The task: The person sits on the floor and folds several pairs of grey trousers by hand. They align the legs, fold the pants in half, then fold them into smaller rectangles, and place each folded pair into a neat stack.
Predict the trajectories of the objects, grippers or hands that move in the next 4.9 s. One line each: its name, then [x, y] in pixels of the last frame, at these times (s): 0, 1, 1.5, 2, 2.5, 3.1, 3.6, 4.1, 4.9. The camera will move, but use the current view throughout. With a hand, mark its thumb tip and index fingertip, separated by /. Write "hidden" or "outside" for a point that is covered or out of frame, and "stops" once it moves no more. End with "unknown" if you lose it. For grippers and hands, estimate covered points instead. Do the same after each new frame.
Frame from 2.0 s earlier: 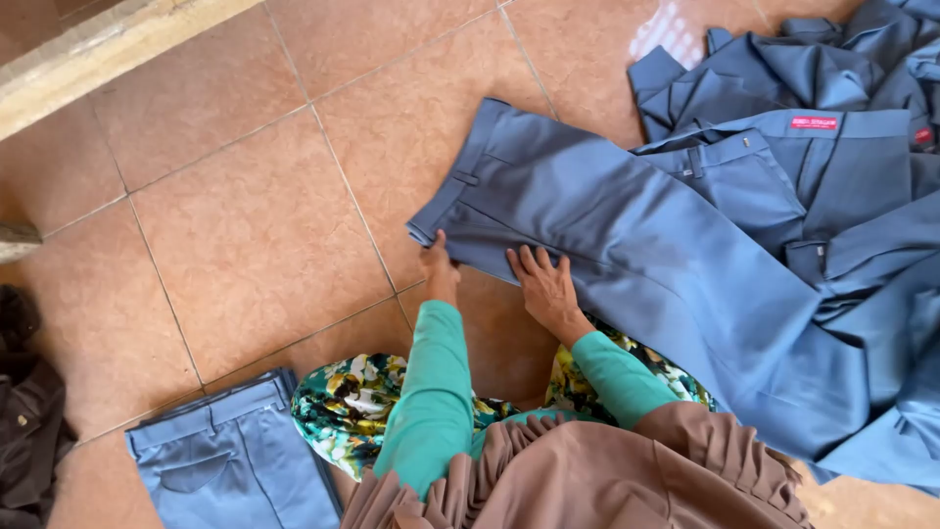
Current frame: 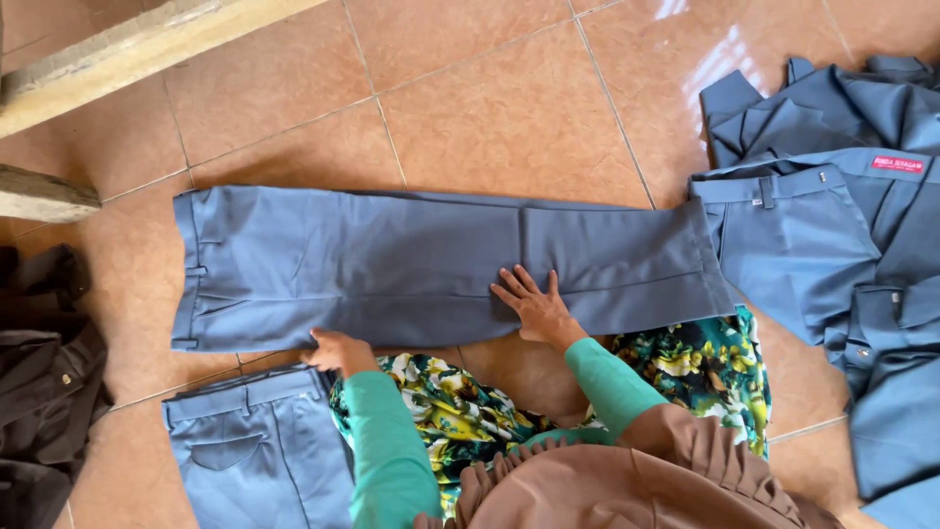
grey-blue trousers: [441, 269] [460, 271] [431, 266] [395, 263] [395, 264] [396, 260] [399, 262] [398, 263] [468, 242]
left hand: [334, 325]/[301, 326] [449, 204]/[445, 199] [404, 217]/[393, 217] [424, 231]/[421, 216] [459, 267]/[453, 250] [457, 270]/[453, 255] [461, 273]/[457, 257] [463, 275]/[460, 259] [543, 262]/[532, 242]
right hand: [523, 326]/[496, 289] [541, 210]/[554, 205] [547, 249]/[549, 238] [601, 223]/[619, 213] [598, 224]/[618, 214] [600, 226]/[618, 201] [607, 223]/[630, 197] [613, 252]/[633, 221] [690, 218]/[688, 173]

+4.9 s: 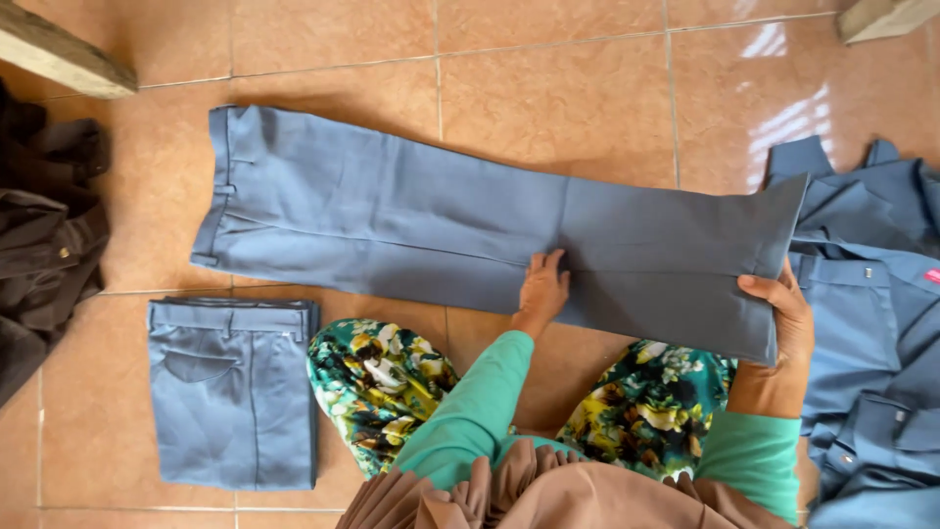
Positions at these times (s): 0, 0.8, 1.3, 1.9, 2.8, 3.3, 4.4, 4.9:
grey-blue trousers: [499, 235] [459, 222] [456, 223] [550, 257] [530, 266] [526, 248] [516, 241] [512, 234]
left hand: [566, 275]/[560, 251] [486, 245]/[470, 240] [455, 260]/[452, 235] [558, 314]/[554, 273] [472, 264]/[454, 248] [457, 269]/[434, 244] [495, 277]/[490, 246] [496, 278]/[488, 248]
right hand: [742, 282]/[754, 234] [561, 257]/[574, 235] [618, 285]/[644, 271] [698, 278]/[718, 250] [586, 326]/[617, 288] [594, 303]/[616, 260] [556, 207]/[570, 176] [572, 273]/[588, 244]

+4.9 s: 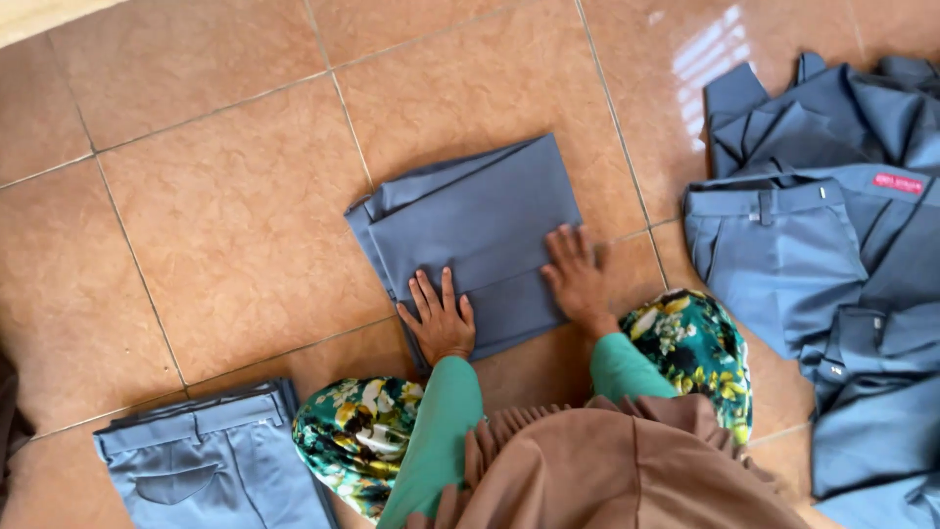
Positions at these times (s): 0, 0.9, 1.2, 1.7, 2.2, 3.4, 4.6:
grey-blue trousers: [467, 247] [475, 238] [481, 258] [411, 317] [479, 250] [499, 262] [498, 256]
left hand: [463, 298]/[447, 270] [436, 312]/[401, 310] [447, 341]/[426, 331] [453, 326]/[406, 325] [491, 333]/[489, 343] [467, 281]/[455, 254] [540, 341]/[550, 349]
right hand: [539, 269]/[547, 236] [550, 315]/[568, 258] [551, 340]/[560, 266] [508, 363]/[505, 334] [542, 315]/[542, 310] [532, 265]/[546, 231] [574, 291]/[596, 260]

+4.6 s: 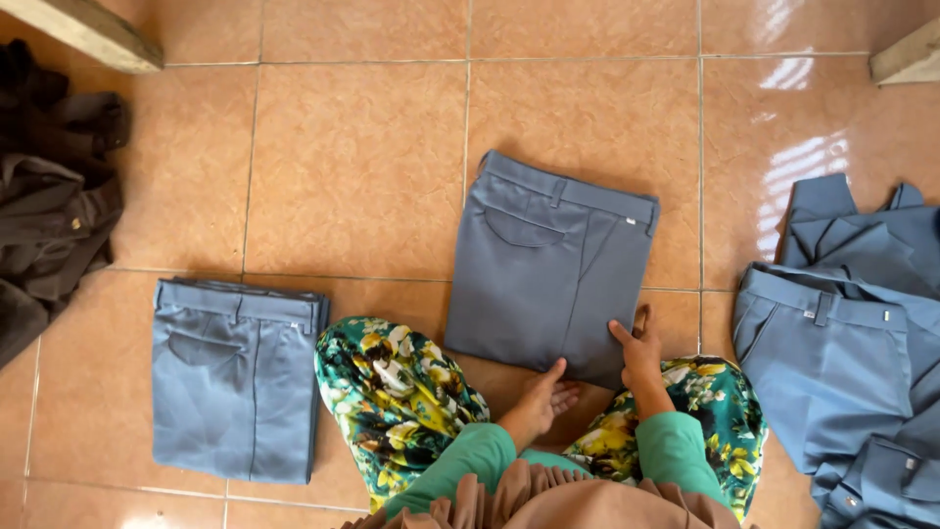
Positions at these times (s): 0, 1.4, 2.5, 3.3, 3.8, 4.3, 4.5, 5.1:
grey-blue trousers: [549, 269] [216, 369] [232, 380] stops
left hand: [563, 356]/[567, 371] [209, 462]/[179, 451] [262, 356]/[228, 342] [338, 293]/[314, 270] [399, 281]/[378, 252] [494, 284]/[485, 251] [554, 287]/[551, 254] [755, 381]/[772, 353]
right hand: [613, 319]/[642, 301] [273, 267]/[288, 242] [275, 328]/[249, 303] [353, 287]/[343, 254] [413, 277]/[412, 242] [507, 282]/[523, 250] [573, 287]/[595, 259] [760, 368]/[793, 357]

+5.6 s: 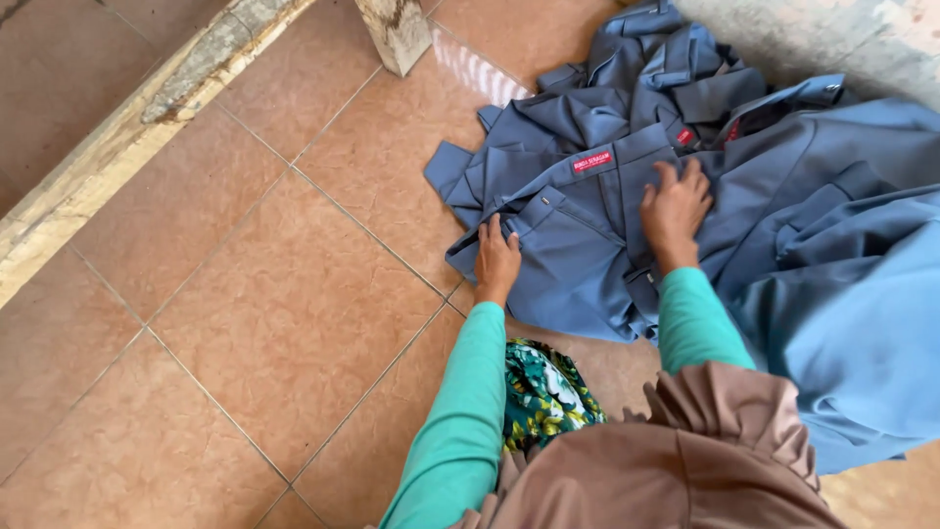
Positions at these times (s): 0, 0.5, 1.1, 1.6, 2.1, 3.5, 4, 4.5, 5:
grey-blue trousers: [595, 228] [593, 244] [601, 233] [535, 244] [518, 255] [284, 423] [280, 431] [273, 439] [263, 429]
left hand: [512, 237]/[497, 218] [461, 262]/[460, 257] [429, 276]/[417, 284] [320, 334]/[308, 350] [359, 328]/[378, 346] outside [248, 528]/outside [317, 460]/[293, 450] [343, 460]/[322, 435]
right hand: [648, 193]/[655, 171] [559, 238]/[539, 228] [463, 303]/[463, 306] [455, 320]/[458, 323] [430, 350]/[426, 348] [377, 432]/[374, 432] [385, 446]/[383, 446] [423, 357]/[441, 327] [403, 358]/[410, 338]

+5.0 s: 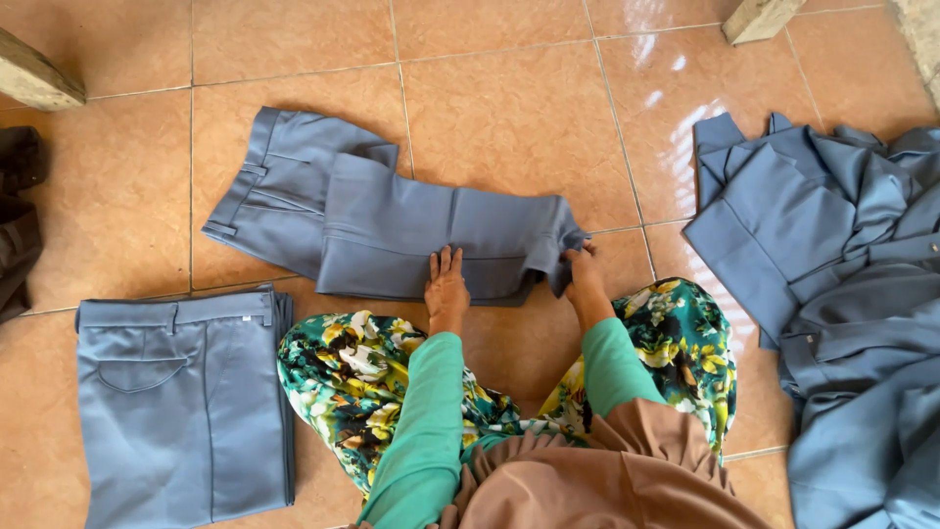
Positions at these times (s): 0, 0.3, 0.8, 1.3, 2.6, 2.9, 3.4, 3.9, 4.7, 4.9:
grey-blue trousers: [399, 217] [393, 210] [405, 217] [418, 223] [426, 242] [439, 242] stops
left hand: [459, 283]/[459, 253] [476, 300]/[426, 277] [479, 292]/[442, 259] [418, 288]/[402, 251] [525, 306]/[534, 298] [505, 291]/[514, 309] [422, 284]/[411, 286] [427, 285]/[412, 291] [424, 295]/[401, 308] [463, 295]/[427, 283]
right hand: [559, 248]/[572, 240] [471, 228]/[476, 211] [591, 219]/[600, 217] [615, 222]/[632, 205] [617, 246]/[611, 242] [603, 248]/[618, 227] [611, 247]/[625, 226] [621, 253]/[642, 231] [621, 258]/[643, 233] [576, 252]/[587, 227]

